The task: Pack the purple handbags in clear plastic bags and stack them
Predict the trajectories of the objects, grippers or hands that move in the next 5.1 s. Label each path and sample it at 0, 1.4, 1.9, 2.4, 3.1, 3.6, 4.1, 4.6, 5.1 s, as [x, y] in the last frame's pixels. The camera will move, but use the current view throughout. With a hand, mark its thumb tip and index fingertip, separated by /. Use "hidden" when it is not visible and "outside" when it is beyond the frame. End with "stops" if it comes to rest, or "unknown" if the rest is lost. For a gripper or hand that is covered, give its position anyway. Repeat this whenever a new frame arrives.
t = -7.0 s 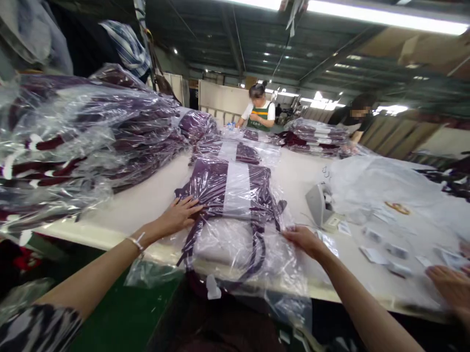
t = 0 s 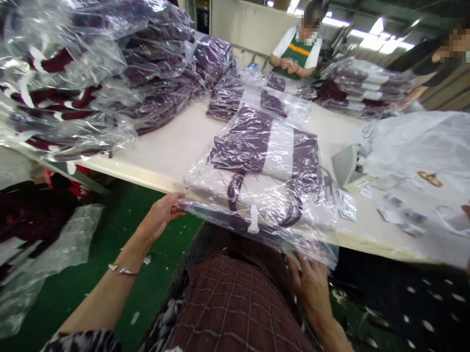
left hand: [180, 198]/[184, 197] [219, 222]/[218, 233] [186, 192]/[185, 196] [269, 156]/[255, 163] [252, 154]/[256, 147] [206, 166]/[201, 167] [207, 159]/[207, 169] [255, 172]/[251, 174] [254, 158]/[252, 162]
right hand: [288, 259]/[288, 242] [298, 254]/[294, 247] [243, 170]/[241, 155] [245, 171]/[240, 169] [267, 161]/[266, 165] [245, 140]/[222, 145] [211, 196]/[211, 178] [240, 211]/[230, 212] [252, 166]/[254, 166]

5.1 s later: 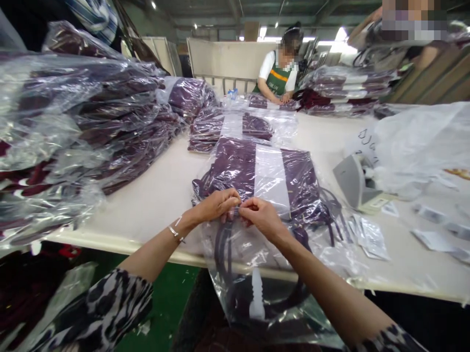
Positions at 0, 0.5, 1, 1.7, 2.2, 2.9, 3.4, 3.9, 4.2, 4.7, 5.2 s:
purple handbag in clear plastic bag: [263, 191] [262, 186] [261, 187] [268, 189] [262, 189] [260, 187] [258, 184] [259, 185] [260, 186] [261, 188] [247, 188]
left hand: [238, 201]/[237, 205] [212, 202]/[207, 207] [238, 201]/[233, 205] [239, 199]/[232, 203] [240, 198]/[231, 201] [240, 198]/[232, 201] [239, 200]/[233, 202] [238, 201]/[233, 200] [239, 199]/[233, 198] [209, 186]/[198, 182] unknown
right hand: [237, 212]/[240, 210] [249, 206]/[249, 205] [257, 204]/[254, 201] [325, 196]/[322, 196] [386, 182]/[386, 190] [383, 209]/[400, 217] [246, 208]/[254, 213] [259, 203]/[274, 204] [274, 203]/[285, 203] [308, 194]/[324, 186] [297, 210]/[304, 196]

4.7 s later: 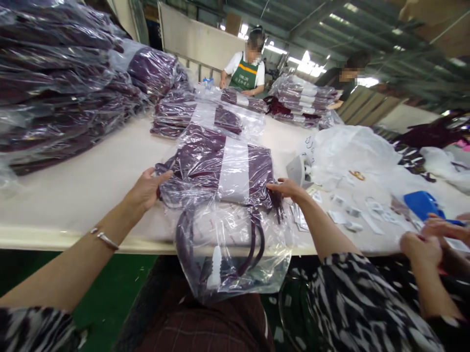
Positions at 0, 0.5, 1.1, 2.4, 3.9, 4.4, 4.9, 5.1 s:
purple handbag in clear plastic bag: [226, 178] [214, 178] [213, 189] [211, 189] [215, 182] [215, 182] [208, 180] [209, 177]
right hand: [265, 185]/[278, 179] [255, 198]/[262, 187] [238, 286]/[225, 288] [213, 217]/[217, 228] [237, 213]/[241, 216] [245, 208]/[248, 210] [301, 198]/[299, 200] [323, 182]/[321, 189]

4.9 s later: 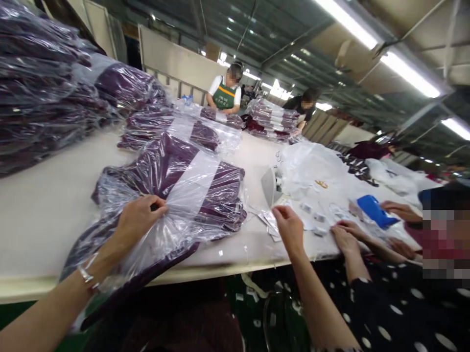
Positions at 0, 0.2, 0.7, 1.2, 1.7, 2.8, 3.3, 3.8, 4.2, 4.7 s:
left hand: [166, 206]/[164, 208] [166, 207]/[164, 208] [167, 207]/[164, 208] [163, 209]/[164, 208] [160, 208]/[163, 209] [158, 210]/[161, 206] [162, 210]/[163, 204] [157, 212]/[162, 208] [155, 212]/[160, 207] [156, 213]/[159, 193]
right hand: [270, 208]/[270, 210] [290, 192]/[289, 198] [286, 191]/[289, 193] [248, 206]/[250, 209] [166, 218]/[171, 215] [293, 184]/[293, 187] [285, 185]/[288, 186] [248, 203]/[252, 205] [163, 216]/[168, 213] [164, 208]/[166, 193]

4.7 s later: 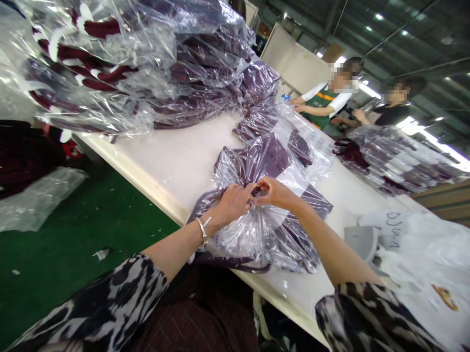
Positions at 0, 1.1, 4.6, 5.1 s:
purple handbag in clear plastic bag: [270, 200] [287, 216] [305, 129] [305, 129]
purple handbag in clear plastic bag: [195, 15] [195, 15] outside [190, 120]
left hand: [247, 201]/[255, 186] [224, 230]/[218, 235] [182, 61]/[189, 69] unknown
right hand: [252, 200]/[257, 187] [243, 277]/[259, 250] [234, 24]/[213, 56] [248, 117]/[243, 123]

